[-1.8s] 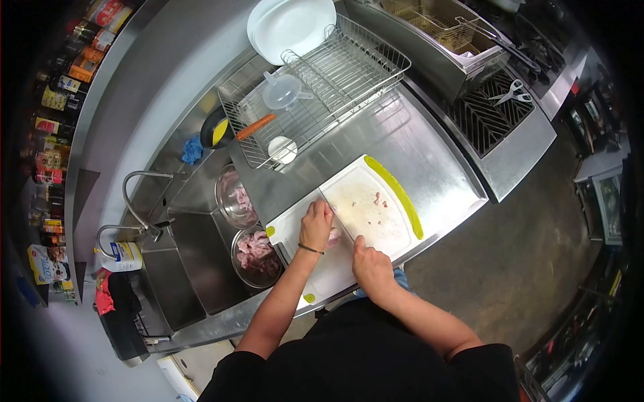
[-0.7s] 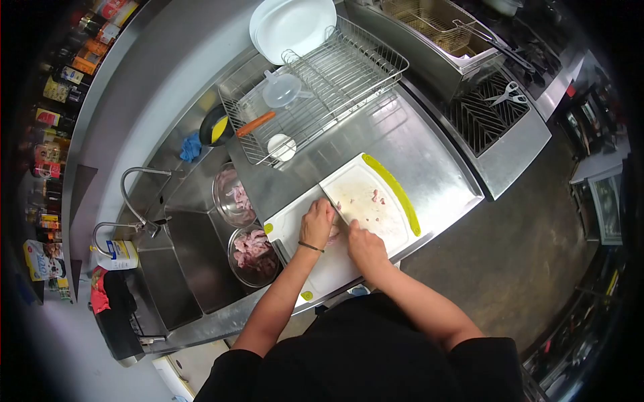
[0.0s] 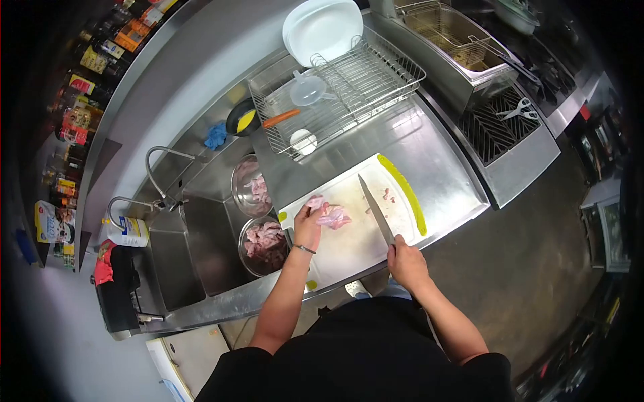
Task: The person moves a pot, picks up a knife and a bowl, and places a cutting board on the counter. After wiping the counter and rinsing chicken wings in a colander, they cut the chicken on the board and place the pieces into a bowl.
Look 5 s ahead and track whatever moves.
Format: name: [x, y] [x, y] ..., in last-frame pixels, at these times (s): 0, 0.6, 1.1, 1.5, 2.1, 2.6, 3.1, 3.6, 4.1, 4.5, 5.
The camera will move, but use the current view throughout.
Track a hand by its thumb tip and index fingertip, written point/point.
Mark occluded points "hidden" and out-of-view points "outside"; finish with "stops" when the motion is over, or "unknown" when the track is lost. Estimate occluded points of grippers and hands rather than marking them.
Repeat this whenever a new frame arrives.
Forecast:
chef's knife with black handle: [380, 218] [353, 235] [368, 229] [374, 229] [348, 245] [329, 226] [335, 227] [337, 227] [341, 241] [351, 246] [321, 215]
raw chicken wing: [330, 214] [326, 219] [332, 221] [339, 216] [331, 217] [330, 218] [325, 210] [324, 212] [319, 207] [333, 213] [336, 220]
left hand: [319, 202]/[319, 197] [322, 234]/[312, 221] [339, 224]/[327, 215] [328, 211]/[313, 196] [324, 216]/[313, 212] [322, 219]/[318, 219] [316, 208]/[315, 211] [316, 217]/[309, 213] [316, 215]/[310, 207] [333, 225]/[334, 219] [338, 221]/[336, 217]
right hand: [391, 245]/[397, 245] [369, 260]/[375, 259] [378, 253]/[385, 255] [384, 253]/[391, 255] [365, 262]/[369, 261] [351, 249]/[351, 248] [345, 241]/[351, 238] [352, 244]/[357, 241] [359, 260]/[366, 260] [369, 264]/[370, 262] [347, 239]/[347, 234]

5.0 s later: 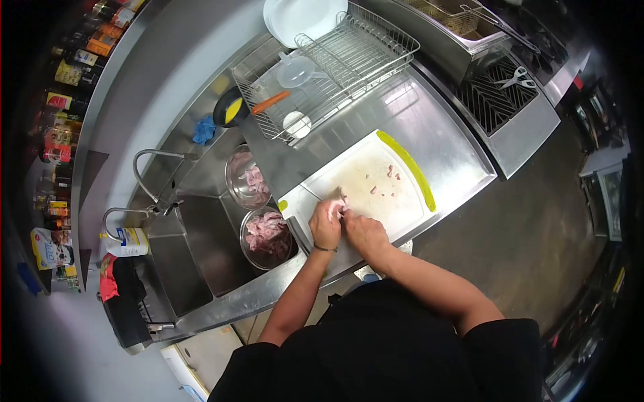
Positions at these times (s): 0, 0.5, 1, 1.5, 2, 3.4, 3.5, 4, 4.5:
chef's knife with black handle: [324, 200] [355, 222] [399, 199] [400, 198] [395, 201] [415, 193] stops
raw chicken wing: [340, 204] [355, 206] [355, 206] [355, 206] [348, 207] hidden hidden hidden hidden
raw chicken drumette: hidden [268, 192] [326, 200] [333, 198] [337, 207] hidden hidden hidden hidden
left hand: [343, 204]/[340, 200] [248, 183]/[253, 184] [322, 206]/[318, 197] [338, 197]/[329, 192] [358, 209]/[354, 208] [258, 219]/[254, 218] [267, 229]/[258, 227] [282, 229]/[271, 215] [266, 226]/[266, 230]
right hand: [354, 222]/[354, 217] [379, 237]/[382, 234] [411, 215]/[420, 219] [411, 217]/[415, 221] [408, 217]/[409, 222] [413, 208]/[417, 219] stops

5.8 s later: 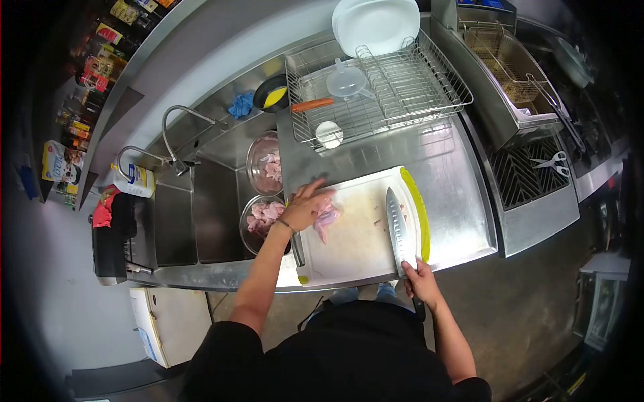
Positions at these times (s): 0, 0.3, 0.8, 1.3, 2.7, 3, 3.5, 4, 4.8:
chef's knife with black handle: [399, 239] [401, 239] [362, 235] [352, 245] [342, 228] [339, 221] [349, 233] [347, 229] [347, 228]
raw chicken wing: [325, 218] [332, 218] [335, 218] [329, 213] [330, 206] [343, 218] [349, 221] [347, 217] [344, 218]
left hand: [316, 206]/[330, 187] [325, 213]/[322, 206] [337, 225]/[334, 234] [331, 234]/[325, 228] [337, 238]/[333, 235] [344, 243]/[342, 239] [349, 247]/[346, 244] [341, 236]/[338, 228] [346, 237]/[347, 232]
right hand: [404, 260]/[401, 266] [403, 259]/[400, 265] [374, 258]/[380, 255] [370, 264]/[374, 262] [363, 250]/[364, 249] [358, 241]/[360, 237] [371, 261]/[372, 256] [367, 249]/[369, 248] [365, 250]/[367, 249]

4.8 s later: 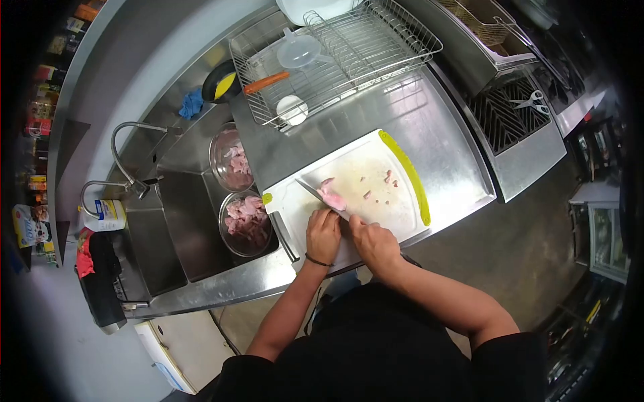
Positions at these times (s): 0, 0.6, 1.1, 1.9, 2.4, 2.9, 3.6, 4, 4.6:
chef's knife with black handle: [335, 207] [335, 199] [323, 201] [359, 212] [364, 202] [381, 219] [385, 223] [372, 205] [361, 187]
raw chicken wing: [332, 198] [326, 187] [323, 188] [311, 182] [311, 182] [311, 182] [351, 197] [353, 198] [346, 193]
raw chicken drumette: hidden hidden hidden [286, 207] [229, 201] hidden hidden hidden hidden
left hand: [337, 217]/[336, 212] [335, 212]/[333, 209] [335, 214]/[334, 210] [276, 201]/[280, 187] [217, 186]/[226, 182] [290, 172]/[286, 173] [353, 199]/[352, 193] stops
right hand: [361, 227]/[363, 225] [353, 209]/[359, 200] [347, 212]/[347, 207] [381, 234]/[390, 227] [384, 233]/[392, 228] [389, 245]/[399, 244] [395, 249]/[403, 247] [391, 237]/[393, 232] [377, 217]/[378, 208]

